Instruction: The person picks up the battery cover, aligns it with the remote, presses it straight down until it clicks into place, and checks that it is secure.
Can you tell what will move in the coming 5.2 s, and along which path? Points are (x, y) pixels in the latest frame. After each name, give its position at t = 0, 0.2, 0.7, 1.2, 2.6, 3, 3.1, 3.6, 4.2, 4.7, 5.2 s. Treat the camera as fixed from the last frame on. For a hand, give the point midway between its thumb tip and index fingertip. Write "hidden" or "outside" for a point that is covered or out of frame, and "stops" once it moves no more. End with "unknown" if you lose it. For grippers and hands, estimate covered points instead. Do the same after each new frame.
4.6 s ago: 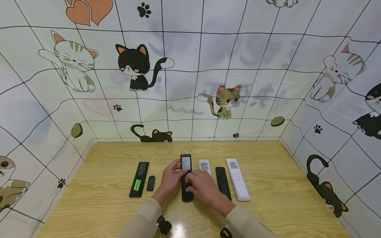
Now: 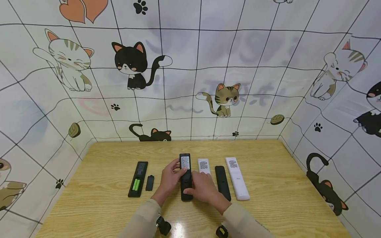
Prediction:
left hand: (187, 163) (187, 163) (186, 163) (186, 163) (188, 164) (191, 167) (191, 168) (192, 170) (191, 172) (190, 172) (188, 169)
right hand: (189, 184) (189, 186) (190, 185) (190, 185) (201, 174) (206, 173) (207, 173) (208, 175) stops

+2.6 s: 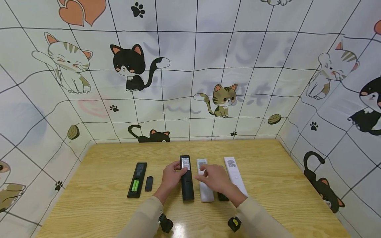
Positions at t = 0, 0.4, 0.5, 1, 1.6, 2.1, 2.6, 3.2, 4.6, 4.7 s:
left hand: (187, 165) (189, 167) (190, 168) (191, 170) (189, 172) (189, 172) (187, 169) (171, 164) (137, 168) (138, 169)
right hand: (200, 174) (205, 173) (206, 173) (206, 175) (206, 176) (206, 176) (205, 176) (195, 177) (158, 184) (156, 183)

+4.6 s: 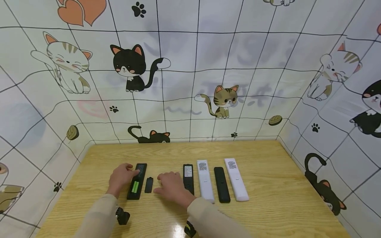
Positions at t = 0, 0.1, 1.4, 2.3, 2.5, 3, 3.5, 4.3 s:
black remote with dark label: (137, 181) (137, 181) (137, 181) (138, 181) (139, 180) (149, 175) (161, 176) (170, 178)
small black battery cover: (149, 185) (149, 185) (149, 184) (149, 185) (149, 184) (159, 177) (172, 177) (180, 178)
left hand: (137, 170) (138, 170) (140, 171) (141, 169) (142, 168) (151, 162) (162, 163) (171, 165)
right hand: (158, 185) (156, 184) (151, 183) (150, 182) (151, 180) (161, 173) (172, 172) (181, 174)

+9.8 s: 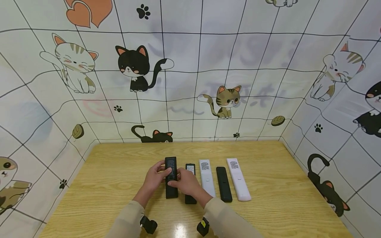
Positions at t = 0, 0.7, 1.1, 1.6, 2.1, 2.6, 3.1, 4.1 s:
black remote with dark label: (171, 177) (171, 177) (172, 178) (172, 178) (172, 178) (171, 178) (171, 178) (172, 185)
left hand: (172, 164) (172, 164) (172, 164) (173, 165) (172, 165) (172, 165) (171, 165) (173, 173)
right hand: (174, 179) (174, 180) (175, 180) (175, 180) (175, 179) (174, 180) (175, 180) (187, 175)

